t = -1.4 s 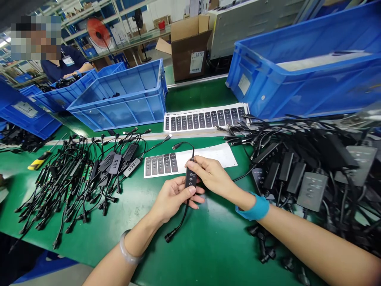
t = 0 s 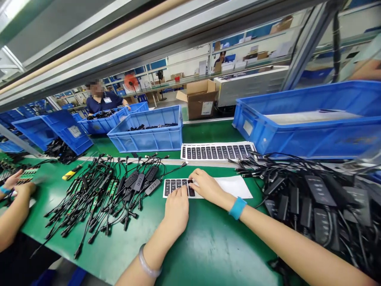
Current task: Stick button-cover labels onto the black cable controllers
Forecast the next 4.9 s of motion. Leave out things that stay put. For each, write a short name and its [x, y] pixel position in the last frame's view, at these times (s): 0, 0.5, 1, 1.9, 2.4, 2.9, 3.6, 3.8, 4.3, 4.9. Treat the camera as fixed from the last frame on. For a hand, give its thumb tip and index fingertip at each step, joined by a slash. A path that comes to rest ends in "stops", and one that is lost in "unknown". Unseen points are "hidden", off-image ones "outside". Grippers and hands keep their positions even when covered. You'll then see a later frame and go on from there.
black cable controller: [151, 173] [151, 173] [152, 173] [154, 166] [202, 193] [205, 196] [205, 196] [206, 197] [205, 197] [207, 199]
black button-cover label: [191, 188] [207, 180] [208, 177] [209, 176] [211, 184] [207, 194] [208, 195] [208, 195] [207, 196] [209, 198]
left hand: [180, 202]/[187, 190] [152, 187]/[150, 185] [155, 190]/[152, 185] [152, 173]/[155, 169] [212, 205]/[205, 188] [215, 209]/[210, 191] [215, 209]/[210, 191] [215, 207]/[210, 191] [215, 207]/[209, 191] [220, 207]/[220, 211]
right hand: [191, 181]/[189, 184] [215, 174]/[216, 176] [215, 172]/[217, 173] [217, 171]/[218, 173] [212, 177]/[216, 177] [206, 186]/[206, 184] [206, 185]/[206, 185] [205, 186]/[206, 185] [205, 188]/[206, 183] [201, 191]/[204, 194]

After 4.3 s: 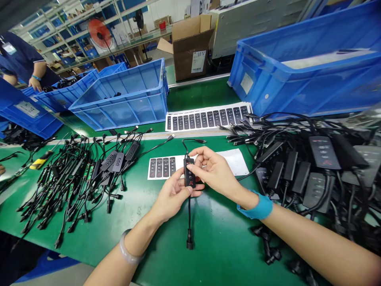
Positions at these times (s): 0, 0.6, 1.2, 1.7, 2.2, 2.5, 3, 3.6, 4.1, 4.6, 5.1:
black cable controller: [189, 172] [192, 175] [188, 176] [241, 133] hidden hidden hidden hidden hidden hidden hidden
black cable controller: hidden hidden hidden hidden [124, 157] [128, 157] [136, 159] [135, 148] [181, 172] stops
black button-cover label: [173, 166] [173, 166] [173, 166] [173, 166] [168, 168] [183, 154] [185, 157] [188, 157] [185, 169] stops
left hand: [199, 187]/[194, 167] [204, 186]/[204, 187] [194, 175]/[198, 182] [203, 204]/[198, 176] [212, 208]/[200, 176] [147, 161]/[142, 151] [135, 160]/[134, 163] [138, 153]/[141, 150] [193, 186]/[188, 165] stops
right hand: [188, 165]/[190, 158] [183, 170]/[188, 171] [187, 168]/[179, 156] [239, 134]/[233, 128] [167, 157]/[168, 163] [192, 142]/[193, 147] [193, 148]/[195, 152] [195, 146]/[197, 149] [182, 160]/[185, 157] stops

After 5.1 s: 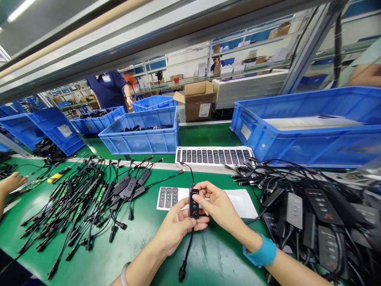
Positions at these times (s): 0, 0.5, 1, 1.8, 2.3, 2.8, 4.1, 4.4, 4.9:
black cable controller: [194, 203] [194, 204] [194, 204] [195, 202] [196, 199] [266, 188] hidden hidden [277, 213]
black cable controller: hidden hidden hidden hidden hidden hidden [130, 176] [165, 189] [191, 201]
black button-cover label: [195, 204] [195, 204] [195, 205] [195, 202] [197, 198] [266, 187] hidden hidden [277, 213]
black button-cover label: [174, 197] [174, 197] [174, 197] [174, 197] [174, 197] [174, 197] hidden hidden [192, 203]
left hand: [203, 223]/[198, 200] [203, 221]/[198, 199] [203, 217]/[199, 200] [209, 225]/[202, 204] [200, 208]/[203, 206] [224, 253]/[216, 215] [132, 185]/[130, 179] [171, 196]/[168, 188] [198, 219]/[194, 199]
right hand: [193, 195]/[194, 192] [193, 194]/[194, 191] [193, 195]/[194, 191] [187, 213]/[189, 186] unknown

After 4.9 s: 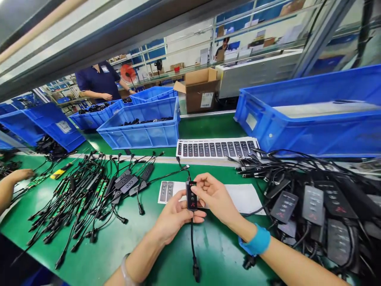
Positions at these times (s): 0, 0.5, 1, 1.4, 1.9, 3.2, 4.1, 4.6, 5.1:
black cable controller: [192, 195] [192, 195] [192, 196] [193, 196] [192, 196] [309, 184] [278, 204] stops
black cable controller: hidden hidden hidden hidden hidden [140, 178] [139, 173] [181, 193] [199, 203]
black button-cover label: [193, 196] [193, 196] [193, 197] [193, 197] [193, 197] [308, 183] [278, 204] stops
black button-cover label: [170, 191] [170, 191] [170, 191] [170, 191] [170, 191] [170, 191] [190, 180] [199, 187] [197, 203]
left hand: [199, 213]/[195, 193] [201, 213]/[196, 193] [201, 212]/[196, 193] [203, 209]/[197, 193] [202, 210]/[198, 195] [221, 247]/[211, 206] [152, 176]/[153, 168] [185, 195]/[184, 184] [209, 226]/[199, 193]
right hand: [192, 186]/[196, 183] [192, 187]/[195, 184] [192, 187]/[195, 183] [192, 187]/[195, 185] [191, 189]/[195, 181] [283, 168]/[291, 170] [200, 175]/[200, 179] [207, 178]/[209, 180] [196, 190]/[198, 189]

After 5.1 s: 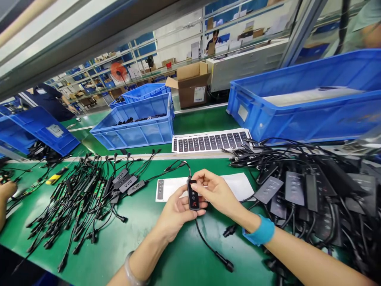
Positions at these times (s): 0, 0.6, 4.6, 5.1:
black cable controller: [193, 195] [194, 195] hidden [273, 179]
black cable controller: hidden hidden [133, 175] [191, 194]
black button-cover label: [194, 195] [195, 196] hidden [273, 179]
black button-cover label: [160, 189] [160, 189] [194, 176] [193, 190]
left hand: [205, 216]/[195, 186] [205, 214]/[195, 185] [142, 173]/[146, 170] [204, 213]/[198, 190]
right hand: [192, 183]/[194, 182] [192, 184]/[194, 183] [200, 174]/[199, 172] [192, 181]/[193, 179]

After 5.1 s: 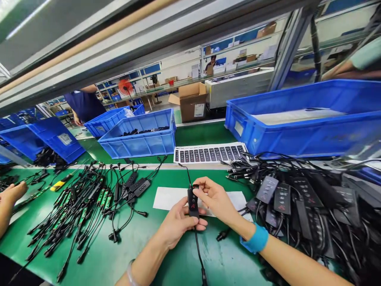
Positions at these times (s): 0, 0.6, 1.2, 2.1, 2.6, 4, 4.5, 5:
black cable controller: [193, 202] [194, 203] [195, 203] [195, 202] [195, 202] [197, 204] [205, 197] hidden
black button-cover label: [194, 200] [195, 204] [195, 203] [196, 203] [196, 203] [197, 204] [205, 197] hidden
left hand: [204, 220]/[199, 199] [204, 220]/[198, 196] [205, 219]/[198, 196] [205, 219]/[199, 196] [205, 217]/[199, 196] [205, 210]/[207, 210] [195, 204]/[201, 206] [183, 209]/[184, 191]
right hand: [193, 189]/[194, 187] [192, 194]/[192, 192] [192, 194]/[192, 191] [193, 193]/[192, 190] [194, 194]/[192, 191] [196, 184]/[192, 196] [208, 183]/[200, 172] [222, 194]/[219, 188]

